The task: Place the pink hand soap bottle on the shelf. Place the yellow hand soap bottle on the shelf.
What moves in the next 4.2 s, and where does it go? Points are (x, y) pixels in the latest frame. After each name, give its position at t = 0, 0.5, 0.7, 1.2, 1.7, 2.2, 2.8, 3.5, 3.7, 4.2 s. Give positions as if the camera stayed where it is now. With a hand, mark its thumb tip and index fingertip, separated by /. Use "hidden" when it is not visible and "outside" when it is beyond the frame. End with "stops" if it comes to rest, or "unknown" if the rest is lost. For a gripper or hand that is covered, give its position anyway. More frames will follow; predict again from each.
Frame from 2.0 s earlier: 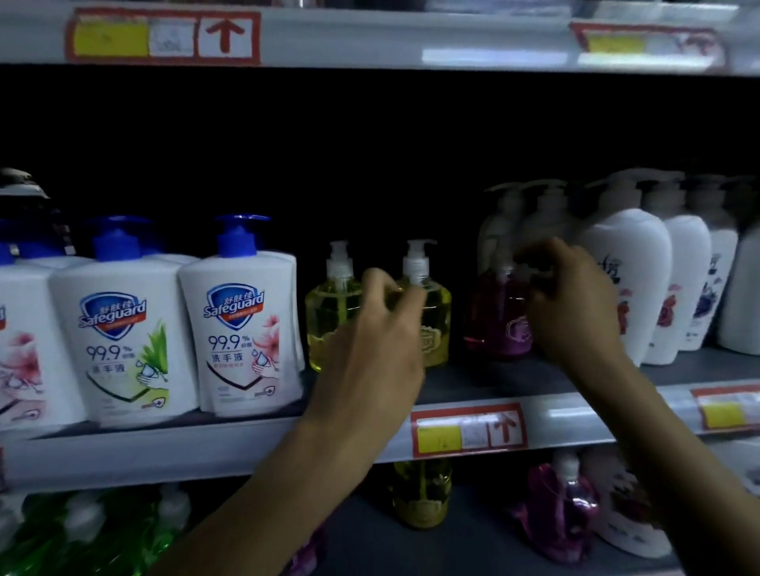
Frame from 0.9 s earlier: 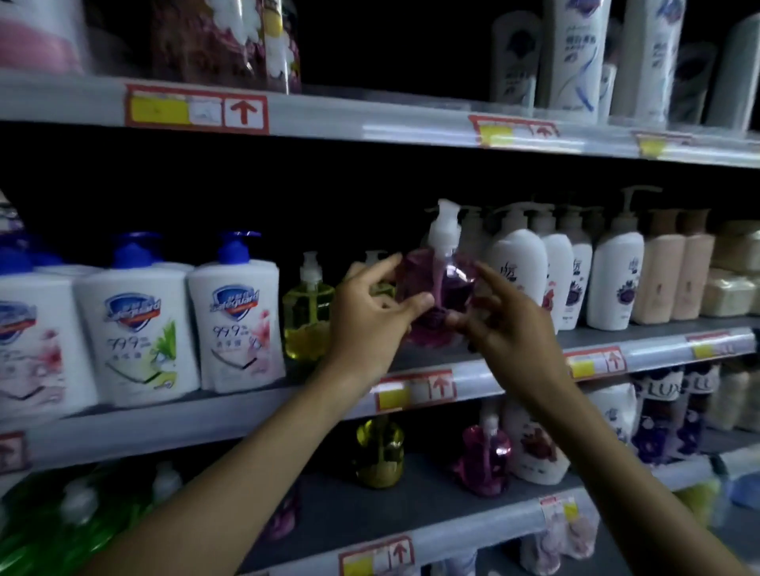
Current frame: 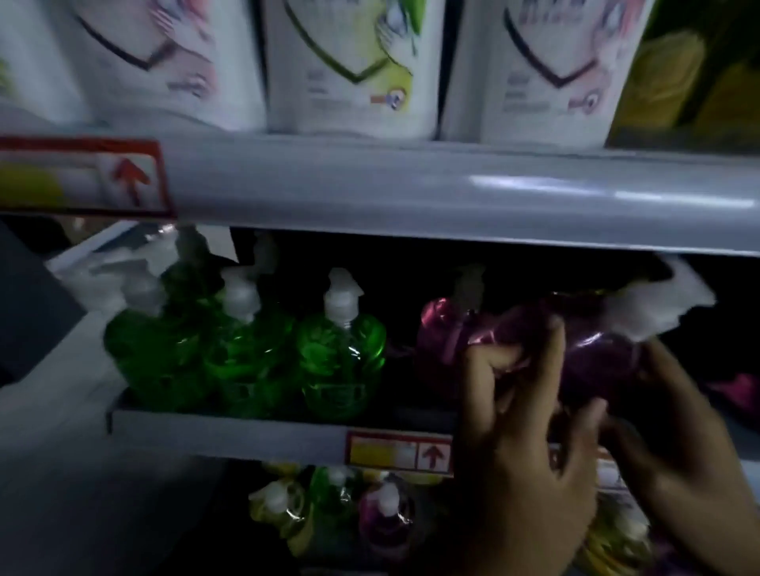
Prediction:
pink hand soap bottle: (576, 350) (575, 359) (558, 362) (551, 366) stops
green hand soap bottle: (335, 493) (335, 493) (335, 493) (335, 493) (349, 509) (365, 528) (387, 562) (416, 418) (423, 407) (396, 395)
green hand soap bottle: (341, 360) (341, 360) (341, 360) (341, 360) (341, 360) (341, 360) (341, 360) (342, 355) (349, 343) (339, 332)
pink hand soap bottle: (387, 523) (387, 523) (387, 523) (387, 523) (381, 518) (413, 517) (416, 518) stops
left hand: (613, 400)/(577, 317) (583, 399)/(558, 326) (550, 400)/(530, 327) (347, 533)/(348, 532) (357, 461)/(355, 467) (356, 490)/(367, 476) outside/(365, 461) (332, 444)/(358, 379) (342, 431)/(365, 364) (352, 402)/(362, 352)
right hand: (574, 406)/(593, 321) (583, 398)/(599, 324) (572, 407)/(580, 329) (398, 527)/(386, 492) (375, 514)/(372, 485) (393, 571)/(401, 487) outside/(388, 476) (391, 476)/(430, 359) (403, 454)/(435, 350) (389, 452)/(408, 338)

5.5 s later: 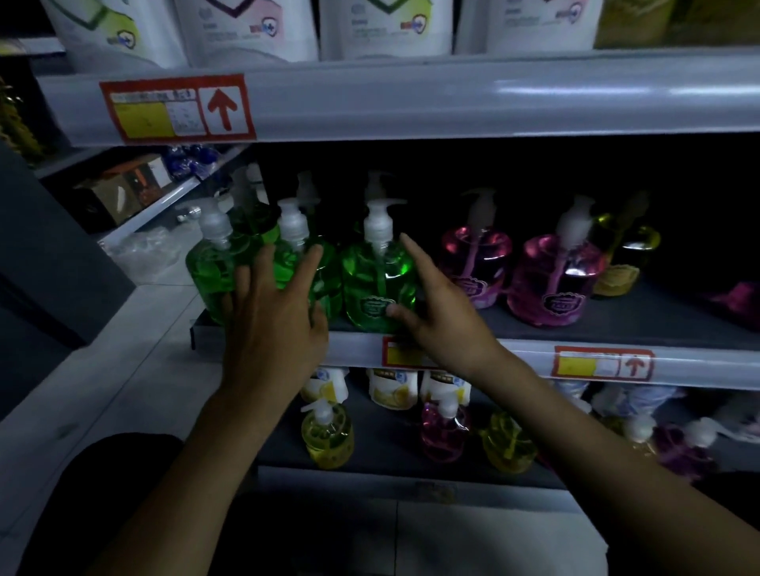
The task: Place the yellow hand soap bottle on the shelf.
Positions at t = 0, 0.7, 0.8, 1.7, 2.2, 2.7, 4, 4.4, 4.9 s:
pink hand soap bottle: (555, 279) (552, 278) (541, 275) (511, 251) stops
pink hand soap bottle: (476, 264) (481, 256) (475, 254) (433, 244) stops
pink hand soap bottle: (444, 430) (444, 430) (444, 430) (444, 430) (444, 430) (445, 438) (473, 274) (473, 280) (465, 281)
left hand: (310, 307)/(311, 246) (469, 286)/(503, 220) (464, 285)/(499, 223) (506, 352)/(509, 363) (424, 438)/(429, 422) (424, 444)/(425, 412) (464, 291)/(455, 241) (450, 296)/(432, 228) (437, 297)/(435, 234)
right hand: (386, 308)/(400, 233) (549, 303)/(557, 230) (545, 296)/(547, 226) (685, 306)/(650, 289) unknown

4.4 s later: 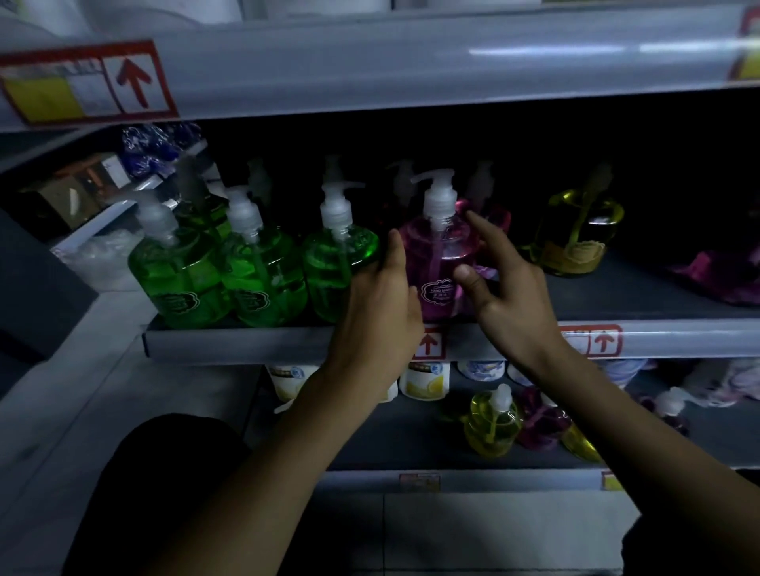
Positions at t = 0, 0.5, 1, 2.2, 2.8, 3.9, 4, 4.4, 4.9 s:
pink hand soap bottle: (438, 264) (431, 266) (413, 271) (410, 272) (410, 272) (410, 272) (410, 272) (410, 272) (414, 258)
pink hand soap bottle: (724, 273) (724, 273) (724, 273) (735, 256) (726, 254) (558, 271) (567, 275) (543, 262) (504, 260)
left hand: (415, 282)/(392, 211) (402, 284)/(396, 218) (358, 268)/(350, 214) (700, 283)/(708, 244) (732, 302)/(712, 222) (546, 308)/(517, 244) (548, 313)/(527, 246) (510, 308)/(506, 240) (441, 279)/(446, 232)
right hand: (454, 264)/(470, 206) (443, 267)/(454, 212) (399, 300)/(442, 218) outside outside/(759, 227) (564, 300)/(571, 226) (555, 304)/(577, 213) (524, 293)/(547, 206) (491, 287)/(509, 207)

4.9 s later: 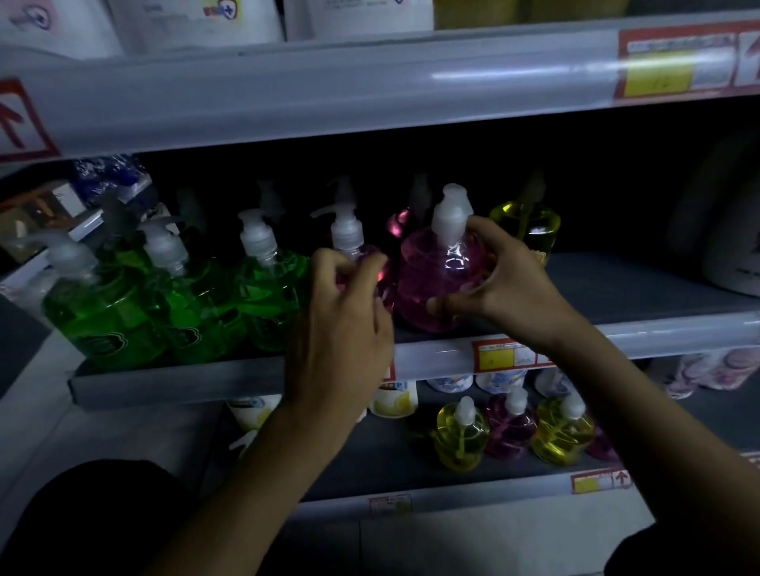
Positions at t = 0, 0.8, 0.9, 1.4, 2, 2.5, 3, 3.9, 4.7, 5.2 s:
yellow hand soap bottle: (526, 232) (526, 232) (526, 232) (499, 240) (487, 251) (487, 251) (487, 251) (487, 251) (473, 231) (481, 247)
yellow hand soap bottle: (461, 435) (461, 435) (461, 435) (461, 435) (461, 435) (457, 436) (440, 449) (637, 309) (563, 248) (550, 246)
left hand: (378, 301)/(379, 253) (427, 309)/(436, 272) (455, 313)/(463, 256) (459, 300)/(461, 241) (467, 444)/(462, 448) (439, 471)/(439, 434) (457, 497)/(445, 446) (677, 364)/(647, 329) (511, 253)/(516, 239) (561, 298)/(559, 281)
right hand: (429, 306)/(443, 224) (561, 247)/(557, 211) (567, 243)/(583, 208) (489, 250)/(493, 234) (531, 409)/(529, 415) (467, 417)/(473, 413) (443, 441)/(452, 418) (654, 235)/(635, 255) (563, 222)/(571, 216) (606, 262)/(607, 259)

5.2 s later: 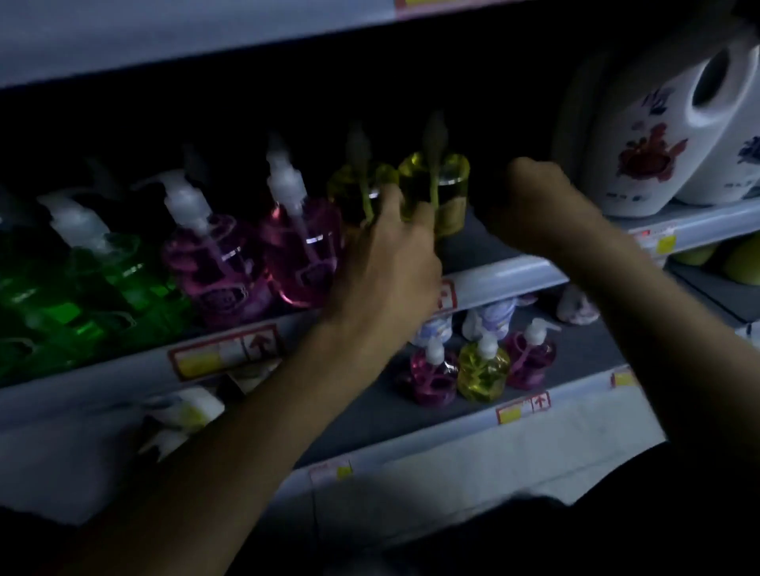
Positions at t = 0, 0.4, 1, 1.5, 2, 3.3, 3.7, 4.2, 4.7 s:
yellow hand soap bottle: (482, 369) (480, 371) (478, 377) (502, 334) (517, 236) outside outside outside outside
left hand: (425, 243)/(423, 227) (453, 412)/(460, 386) (481, 429)/(467, 373) (539, 377)/(530, 336) (562, 256)/(551, 239) outside outside (435, 220)/(444, 188) (417, 226)/(401, 179)
right hand: (477, 200)/(482, 198) (483, 361)/(495, 359) (479, 370)/(489, 360) (540, 294)/(498, 239) (548, 253)/(520, 165) outside outside (494, 193)/(491, 163) (434, 230)/(469, 173)

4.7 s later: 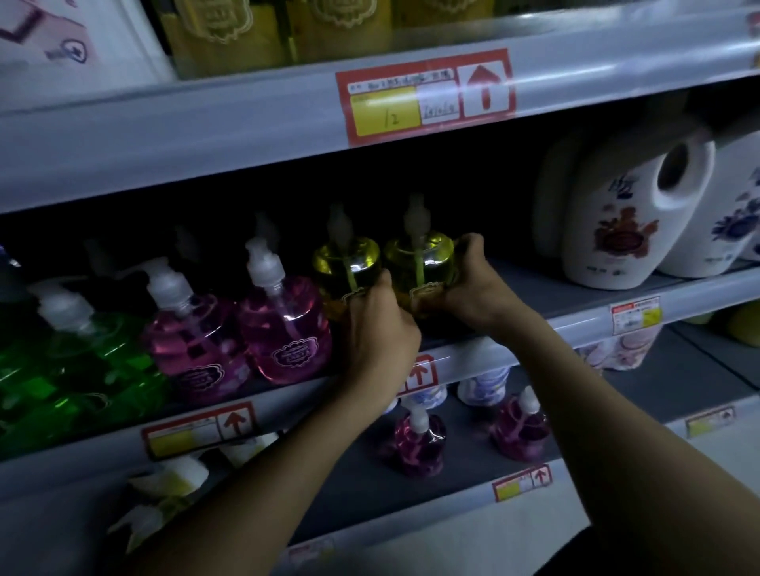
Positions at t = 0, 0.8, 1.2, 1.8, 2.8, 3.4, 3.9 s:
yellow hand soap bottle: (348, 276) (348, 276) (348, 276) (348, 276) (344, 275) (424, 305) outside
yellow hand soap bottle: (422, 273) (438, 189) outside outside (213, 2) stops
left hand: (397, 302)/(382, 256) (384, 228)/(292, 85) outside outside (373, 341)/(353, 286) (452, 360)/(397, 260) unknown
right hand: (414, 305)/(450, 248) (420, 326)/(476, 55) outside outside (344, 302)/(347, 289) (428, 349)/(416, 241) unknown

